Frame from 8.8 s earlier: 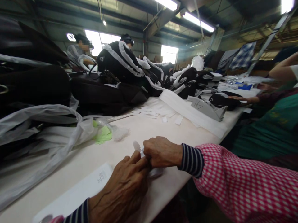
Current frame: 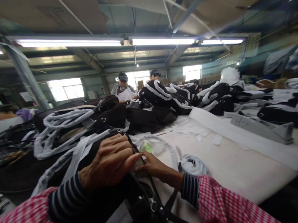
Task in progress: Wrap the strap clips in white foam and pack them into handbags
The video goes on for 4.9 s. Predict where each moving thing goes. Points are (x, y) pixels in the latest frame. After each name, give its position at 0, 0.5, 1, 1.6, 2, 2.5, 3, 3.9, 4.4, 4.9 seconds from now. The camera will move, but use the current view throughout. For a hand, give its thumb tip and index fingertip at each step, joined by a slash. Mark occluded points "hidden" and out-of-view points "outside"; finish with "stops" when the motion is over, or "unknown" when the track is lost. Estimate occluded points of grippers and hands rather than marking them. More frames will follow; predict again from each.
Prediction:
dark handbag with beige lining and white-wrapped handles: (112, 189) (115, 196) (118, 193) (124, 190) (124, 190) (122, 188) (117, 186) (109, 182) (109, 183) (111, 186)
small light green tag: hidden hidden hidden hidden hidden hidden hidden hidden (147, 147) (132, 160)
left hand: (136, 152)/(129, 166) (117, 183)/(126, 182) (128, 166)/(125, 170) (130, 161)/(131, 163) (126, 164)/(134, 159) (135, 167)/(137, 170) unknown
right hand: (134, 169)/(136, 159) (147, 166)/(146, 155) (136, 161)/(136, 164) (140, 158)/(137, 159) (143, 163)/(139, 164) (143, 173)/(144, 175) (154, 154)/(153, 156) (148, 148)/(146, 149) (153, 147)/(153, 150) (133, 160)/(134, 162)

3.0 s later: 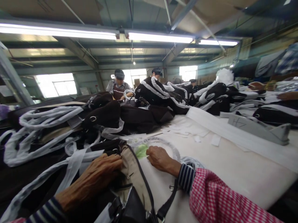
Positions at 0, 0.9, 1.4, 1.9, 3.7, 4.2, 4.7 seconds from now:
dark handbag with beige lining and white-wrapped handles: (104, 197) (93, 193) (93, 196) (94, 202) (109, 187) (103, 190) (102, 192)
small light green tag: hidden hidden (143, 149) (125, 166) hidden hidden hidden
right hand: (150, 157)/(149, 158) (144, 150)/(141, 151) (149, 149)/(150, 152) (126, 165)/(128, 167) (135, 159)/(131, 160) (155, 140)/(154, 140) (161, 142)/(161, 143)

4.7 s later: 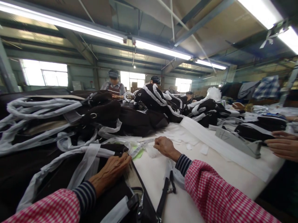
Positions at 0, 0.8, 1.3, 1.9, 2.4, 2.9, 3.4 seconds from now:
dark handbag with beige lining and white-wrapped handles: (95, 192) (98, 196) (103, 180) stops
small translucent wrapping piece: (153, 147) (161, 161) (171, 162) (205, 189) (183, 193) (195, 215) (181, 202)
left hand: (119, 165)/(130, 159) (122, 166)/(132, 163) (149, 165)/(157, 159) (183, 192)/(182, 185) (174, 198)/(170, 205) (167, 195)/(170, 190) (169, 196)/(169, 198)
right hand: (156, 146)/(156, 147) (164, 161)/(166, 165) (172, 162)/(176, 166) (205, 189)/(214, 202) (189, 200)/(184, 198) (196, 215)/outside (184, 204)/(190, 214)

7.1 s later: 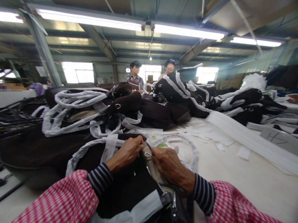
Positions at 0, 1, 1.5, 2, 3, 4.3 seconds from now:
dark handbag with beige lining and white-wrapped handles: (129, 183) (128, 147) (145, 138) (136, 164) (126, 165) (132, 174)
right hand: (156, 156)/(155, 159) (148, 158)/(149, 156) (146, 153)/(145, 149) (155, 159)/(154, 159) (157, 159)/(155, 158) (164, 155)/(162, 155)

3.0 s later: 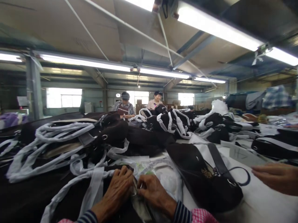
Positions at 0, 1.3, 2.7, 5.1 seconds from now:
dark handbag with beige lining and white-wrapped handles: (107, 204) (111, 216) outside outside
left hand: (129, 183)/(133, 183) (137, 188)/(132, 193) (134, 178)/(133, 185) unknown
right hand: (142, 191)/(139, 190) (149, 185)/(147, 186) (135, 177)/(138, 181) (138, 179)/(140, 180)

